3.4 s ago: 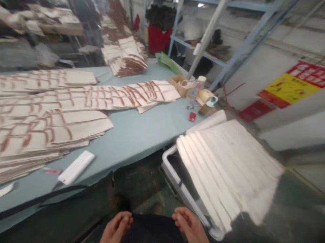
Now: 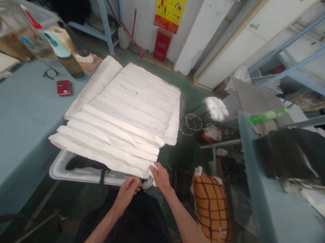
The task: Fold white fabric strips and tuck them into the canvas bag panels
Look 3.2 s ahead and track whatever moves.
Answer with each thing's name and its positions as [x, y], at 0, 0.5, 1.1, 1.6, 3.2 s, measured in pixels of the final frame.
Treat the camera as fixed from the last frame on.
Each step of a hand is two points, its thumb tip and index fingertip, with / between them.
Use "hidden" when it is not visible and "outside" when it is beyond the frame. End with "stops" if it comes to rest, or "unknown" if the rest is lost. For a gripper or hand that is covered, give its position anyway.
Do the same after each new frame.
white fabric strip: [104, 157] [104, 158] [114, 164] [130, 167] [78, 146]
left hand: [140, 179]/[140, 183] [143, 176]/[144, 176] [139, 169]/[143, 175] [121, 158]/[130, 157] [109, 170]/[115, 164]
right hand: [152, 167]/[153, 166] [152, 169]/[152, 171] [147, 156]/[151, 163] [131, 172]/[137, 183] outside/[49, 154]

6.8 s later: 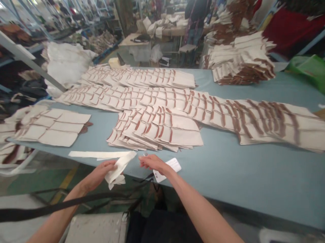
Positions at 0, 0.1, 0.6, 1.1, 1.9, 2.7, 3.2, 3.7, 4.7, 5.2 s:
white fabric strip: [120, 166] [122, 164] [133, 162] [141, 160] [138, 160] [134, 159] [140, 156] [140, 156] hidden hidden
left hand: [120, 168]/[121, 169] [122, 166]/[124, 167] [130, 165]/[131, 170] [134, 161]/[129, 167] [127, 162]/[122, 166] [121, 156]/[118, 163] unknown
right hand: [139, 158]/[142, 164] [137, 156]/[138, 165] [141, 153]/[140, 154] [151, 151]/[150, 154] [155, 150]/[154, 152] [165, 146]/[161, 148] [212, 167]/[209, 166] outside unknown

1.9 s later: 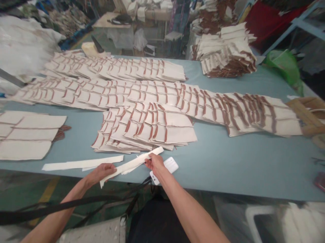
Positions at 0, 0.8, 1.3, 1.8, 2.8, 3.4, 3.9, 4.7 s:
left hand: [119, 169]/[114, 175] [112, 165]/[109, 172] unknown
right hand: [150, 151]/[149, 153] [160, 146]/[156, 149] [213, 167]/[208, 165] outside outside outside unknown

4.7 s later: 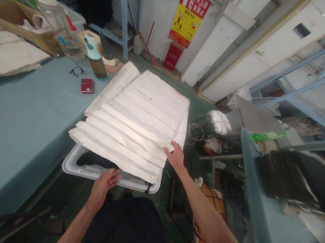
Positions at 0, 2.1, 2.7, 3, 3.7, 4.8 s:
white fabric strip: [136, 128] [135, 130] [139, 129] [144, 131] [149, 129] [145, 87]
left hand: [114, 170]/[115, 170] [113, 171]/[116, 171] [112, 170]/[116, 171] [112, 170]/[116, 171] [120, 166]/[121, 171] [122, 163]/[128, 162]
right hand: [166, 148]/[171, 143] [171, 148]/[168, 150] [172, 146]/[174, 149] [172, 139]/[175, 145] [167, 121]/[178, 127] [131, 81]/[144, 86]

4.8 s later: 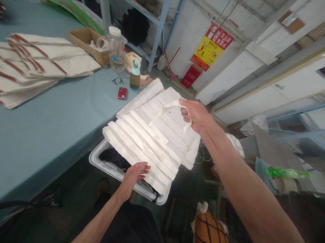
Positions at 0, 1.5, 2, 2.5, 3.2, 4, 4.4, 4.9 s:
white fabric strip: [175, 103] [164, 188] [123, 239] outside outside hidden hidden outside
left hand: [145, 165]/[148, 165] [112, 156]/[127, 147] [79, 200]/[99, 184] outside unknown
right hand: [174, 101]/[184, 106] [186, 209]/[184, 191] outside/[131, 233] unknown

